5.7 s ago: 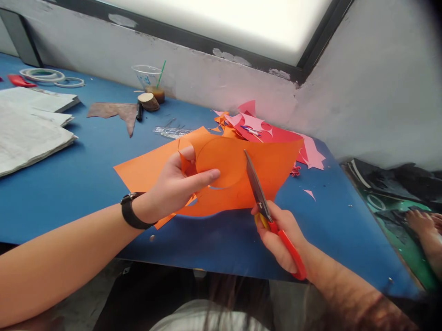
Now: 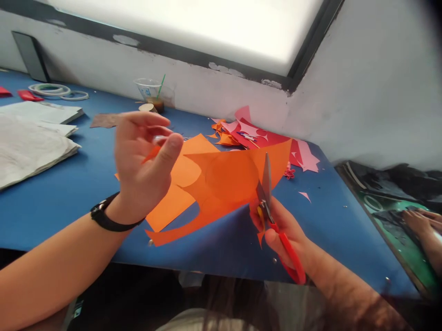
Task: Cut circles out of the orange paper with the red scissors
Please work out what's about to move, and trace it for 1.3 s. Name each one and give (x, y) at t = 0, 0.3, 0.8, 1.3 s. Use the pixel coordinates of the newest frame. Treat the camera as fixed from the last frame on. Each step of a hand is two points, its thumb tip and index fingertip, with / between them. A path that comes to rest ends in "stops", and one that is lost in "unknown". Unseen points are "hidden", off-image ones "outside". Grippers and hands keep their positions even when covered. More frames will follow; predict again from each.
orange paper with traced circle and cutouts: (224, 184) (237, 173) (260, 175) (253, 180)
right hand: (259, 241)/(245, 209) (261, 228)/(249, 203) (259, 228)/(249, 205) (259, 241)/(248, 210)

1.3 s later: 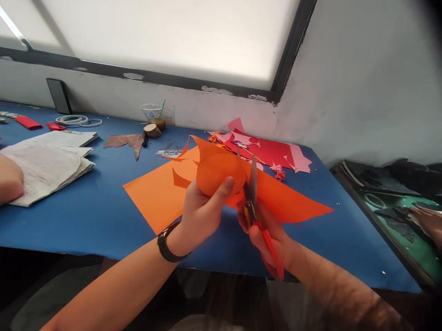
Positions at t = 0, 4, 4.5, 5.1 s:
left hand: (233, 175)/(232, 179) (238, 199)/(247, 205) stops
right hand: (242, 231)/(234, 207) (251, 246)/(232, 208) (255, 244)/(238, 212) (248, 250)/(237, 218)

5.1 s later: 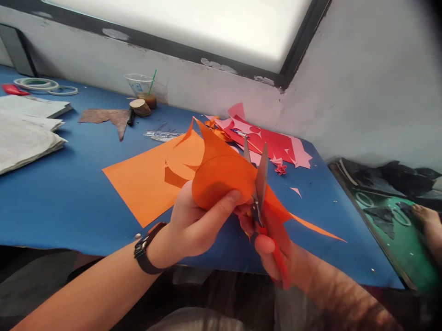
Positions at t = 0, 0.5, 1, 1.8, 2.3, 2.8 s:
left hand: (242, 198)/(255, 205) (242, 195)/(253, 204) (247, 199)/(255, 208) (241, 195)/(251, 203) (240, 193)/(253, 205) (237, 193)/(246, 205)
right hand: (250, 254)/(237, 215) (251, 253)/(240, 208) (254, 255)/(238, 211) (245, 248)/(235, 202) unknown

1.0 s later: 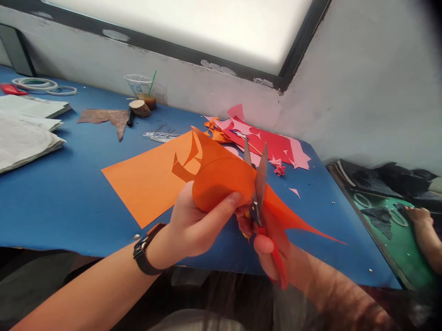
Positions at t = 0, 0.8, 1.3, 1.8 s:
left hand: (246, 200)/(254, 209) (240, 196)/(250, 204) (239, 194)/(252, 206) (236, 194)/(245, 206)
right hand: (252, 255)/(237, 212) (244, 249)/(234, 203) unknown

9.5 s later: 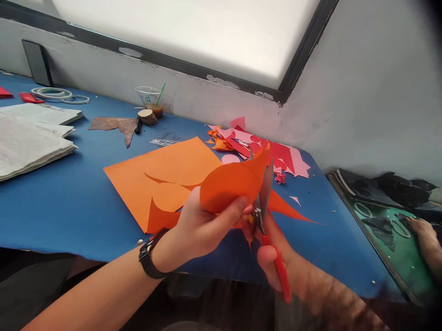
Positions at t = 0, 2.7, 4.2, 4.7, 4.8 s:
left hand: (251, 197)/(246, 220) (256, 204)/(254, 227) (251, 203)/(249, 225) stops

